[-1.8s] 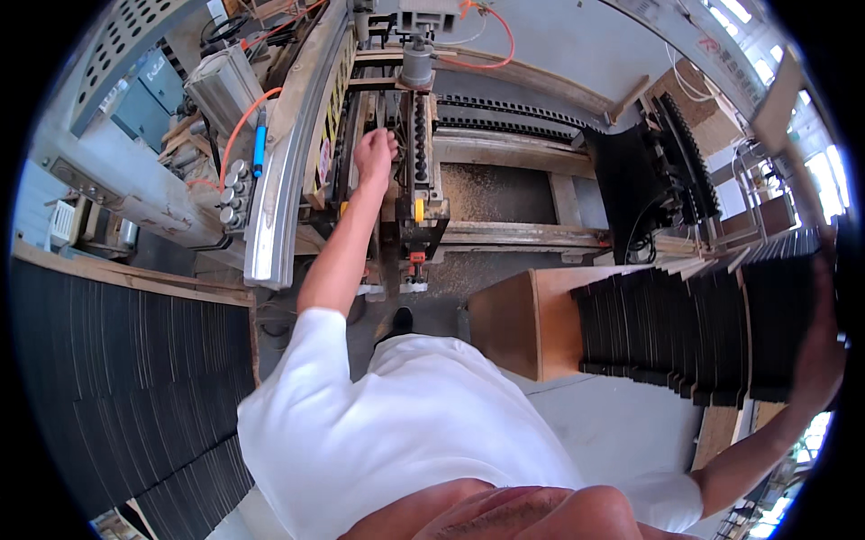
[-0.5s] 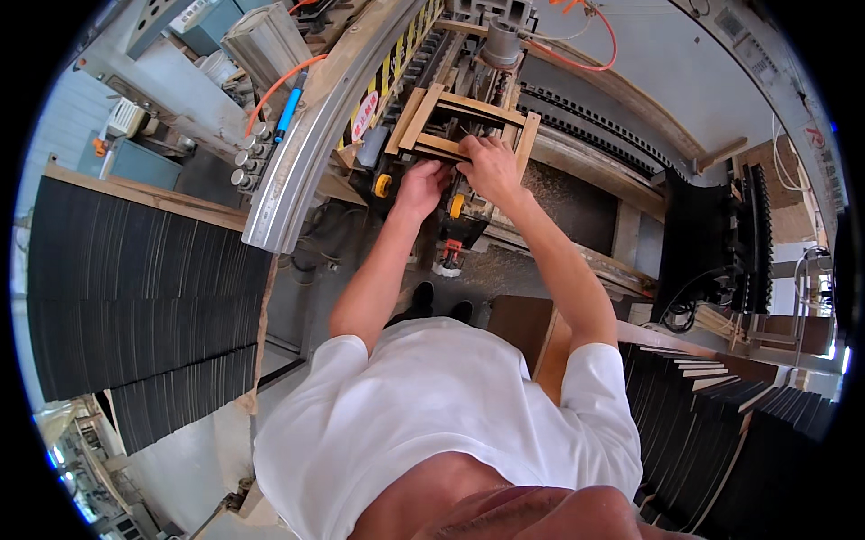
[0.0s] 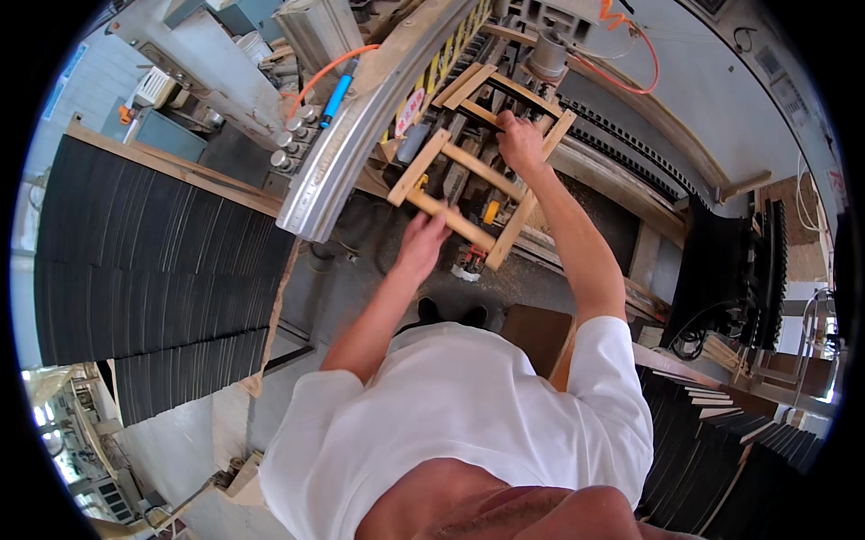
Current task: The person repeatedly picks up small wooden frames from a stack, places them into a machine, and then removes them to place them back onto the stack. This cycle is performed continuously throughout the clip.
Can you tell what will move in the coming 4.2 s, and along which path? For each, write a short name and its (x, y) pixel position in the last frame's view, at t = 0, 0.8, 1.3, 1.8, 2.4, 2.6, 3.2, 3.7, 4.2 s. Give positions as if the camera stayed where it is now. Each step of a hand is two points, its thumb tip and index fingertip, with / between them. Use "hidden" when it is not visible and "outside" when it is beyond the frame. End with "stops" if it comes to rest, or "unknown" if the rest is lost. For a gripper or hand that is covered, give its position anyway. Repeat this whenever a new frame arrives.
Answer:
small wooden frame: (462, 200) (390, 261) (382, 277) (390, 278) (395, 278) (396, 275) (390, 284) (385, 283) (330, 294)
small wooden frame: (511, 111) (511, 58) (502, 49) (497, 50) (508, 46) (491, 40) (496, 40) (501, 39) (503, 43)
left hand: (440, 214)/(446, 204) (361, 273)/(368, 267) (373, 297)/(374, 293) (380, 296)/(381, 294) (388, 293)/(389, 291) (388, 289)/(390, 288) (385, 296)/(386, 294) (382, 294)/(382, 293) (330, 319)/(328, 313)
right hand: (505, 134)/(503, 124) (501, 77)/(498, 69) (501, 65)/(491, 61) (498, 61)/(487, 58) (493, 61)/(483, 50) (477, 60)/(470, 45) (484, 60)/(478, 50) (495, 58)/(489, 54) (509, 52)/(507, 46)

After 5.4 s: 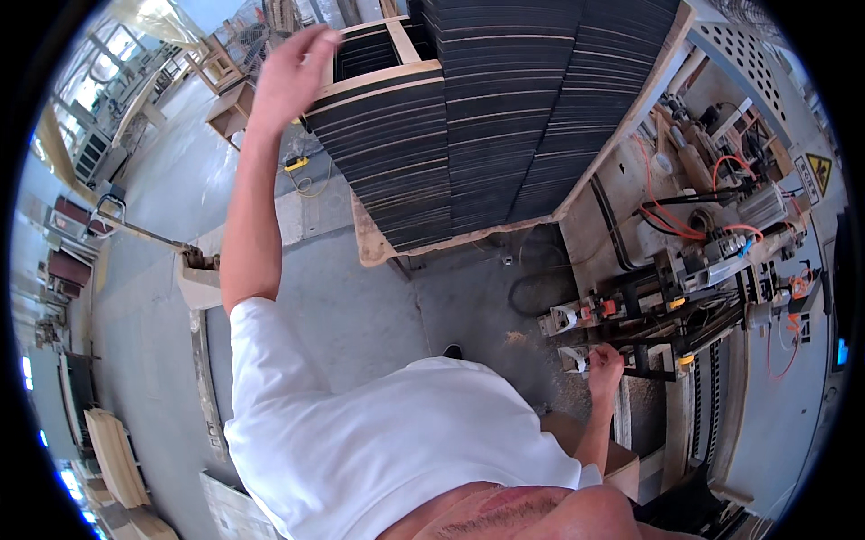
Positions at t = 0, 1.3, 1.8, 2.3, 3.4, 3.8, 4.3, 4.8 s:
small wooden frame: hidden (762, 293) (762, 293) (749, 275) (704, 337) (651, 331) (604, 318) (592, 323)
small wooden frame: hidden hidden hidden (778, 456) (732, 297) (739, 290) (745, 278) (743, 275)
left hand: (339, 41)/(327, 30) (697, 365)/(695, 366) (732, 280)/(724, 289) (728, 278)/(719, 280) (661, 329)/(664, 324) (607, 321)/(610, 319) (572, 309)/(572, 305) (570, 327)/(568, 324)

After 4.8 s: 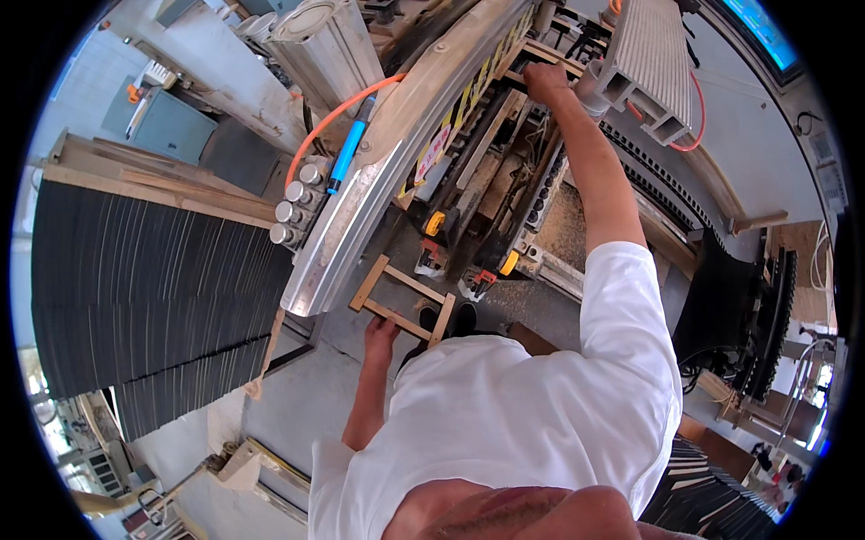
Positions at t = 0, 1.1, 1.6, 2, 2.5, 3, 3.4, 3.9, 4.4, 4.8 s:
small wooden frame: (403, 300) (367, 320) (189, 434) (108, 396) (100, 386) (100, 386) hidden hidden hidden hidden
small wooden frame: (543, 70) (544, 66) (549, 71) (551, 88) (551, 88) (551, 88) (551, 88) (551, 88) (551, 88) (530, 61)
left hand: (392, 317)/(393, 311) (364, 337)/(364, 331) (182, 471)/(176, 453) (102, 421)/(107, 413) (87, 404)/(83, 392) (116, 394)/(100, 383) (292, 385)/(298, 368) (486, 316)/(493, 303) (531, 142)/(535, 149) (519, 68)/(523, 77)
right hand: (534, 86)/(532, 84) (537, 80)/(536, 73) (525, 66)/(539, 54) (433, 191)/(436, 179) (374, 313)/(376, 304) (388, 345)/(390, 336) outside unknown

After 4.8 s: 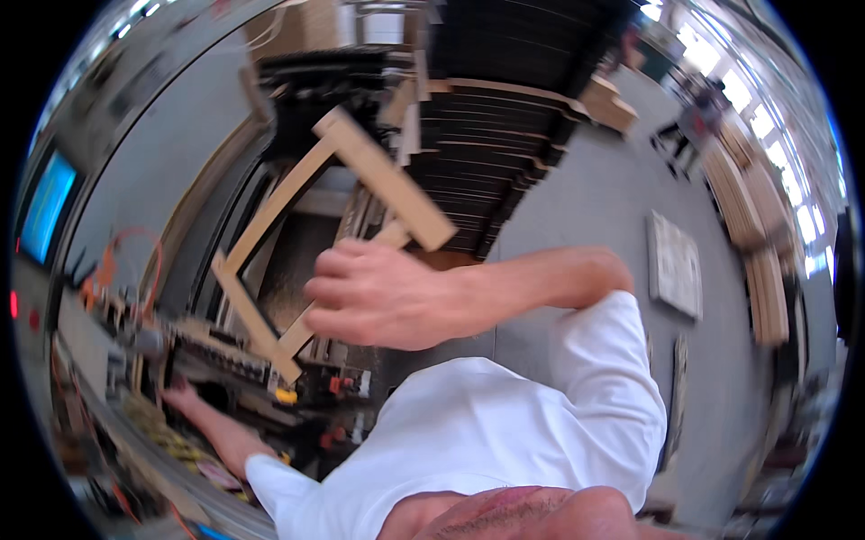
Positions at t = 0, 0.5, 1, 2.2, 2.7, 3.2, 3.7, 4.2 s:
small wooden frame: (151, 373) (187, 374) (211, 393) (368, 507) (374, 487) (372, 477) (376, 487) outside
small wooden frame: (328, 243) (265, 283) (209, 370) (161, 355) (151, 356) (147, 354) (147, 348) (143, 343)
left hand: (158, 382)/(167, 375) (195, 404)/(198, 394) (237, 403)/(230, 401) (395, 516)/(387, 514) (395, 494)/(393, 492) (392, 482)/(391, 480) (396, 488)/(397, 486) outside
right hand: (350, 323)/(345, 312) (269, 334)/(266, 326) (227, 394)/(217, 391) (173, 373)/(165, 377) (163, 364)/(159, 369) (161, 368)/(158, 370) (162, 369)/(157, 370) (157, 355)/(148, 355)

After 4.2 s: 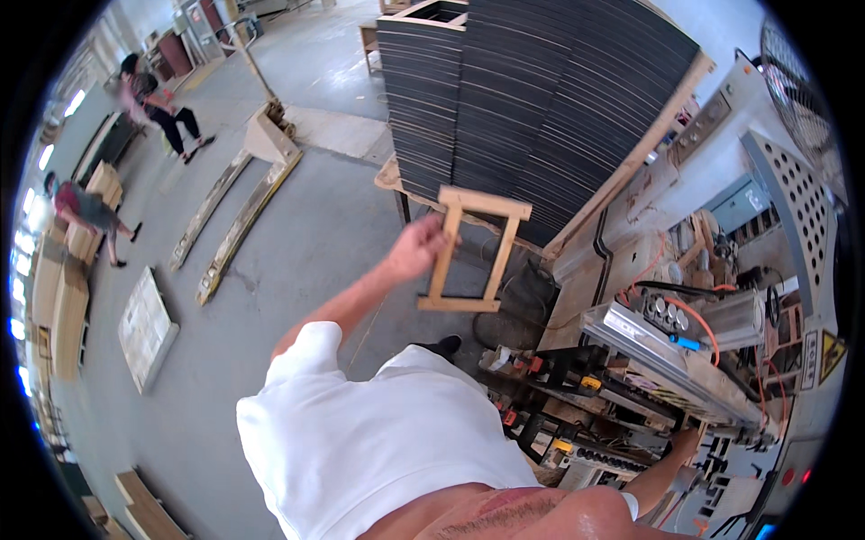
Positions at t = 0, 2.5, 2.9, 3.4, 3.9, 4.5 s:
small wooden frame: (689, 440) (691, 429) (682, 438) (668, 420) (622, 427) (638, 417)
small wooden frame: hidden hidden outside (622, 497) (630, 447) (633, 440)
left hand: (447, 234)/(455, 225) (657, 423)/(647, 426) (680, 426)/(661, 427) (666, 410)/(657, 420) (623, 411)/(619, 420) (619, 402)/(618, 417)

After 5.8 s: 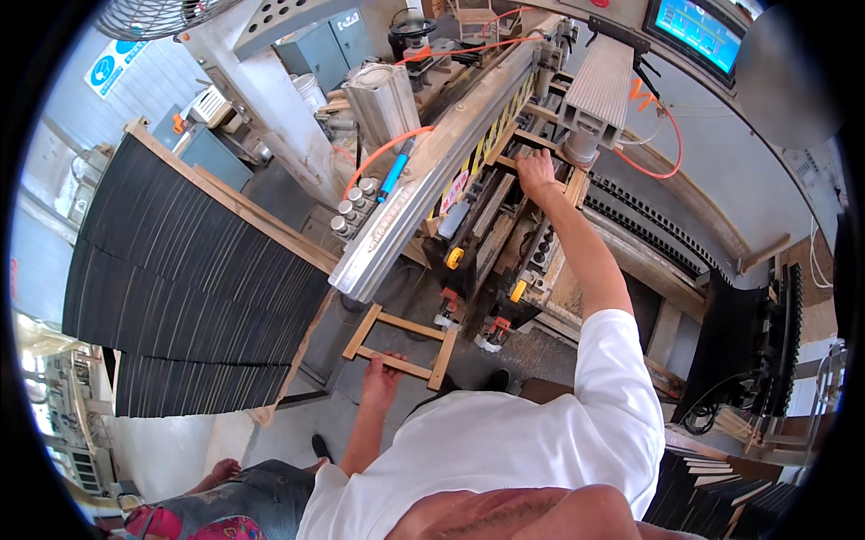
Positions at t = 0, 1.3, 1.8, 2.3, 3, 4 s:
small wooden frame: (400, 347) (409, 350) (394, 358) (393, 367) (358, 379) (122, 323)
small wooden frame: (538, 157) (541, 130) (539, 134) (541, 128) (577, 134) (472, 209)
left hand: (374, 354)/(390, 355) (392, 354)/(402, 357) (383, 364)/(394, 366) (378, 375)/(388, 376) (358, 383)/(364, 384) (94, 332)/(109, 329)
right hand: (527, 172)/(524, 164) (534, 147)/(533, 144) (541, 139)/(540, 135) (537, 140)/(535, 135) (570, 143)/(571, 138) (389, 362)/(389, 356)

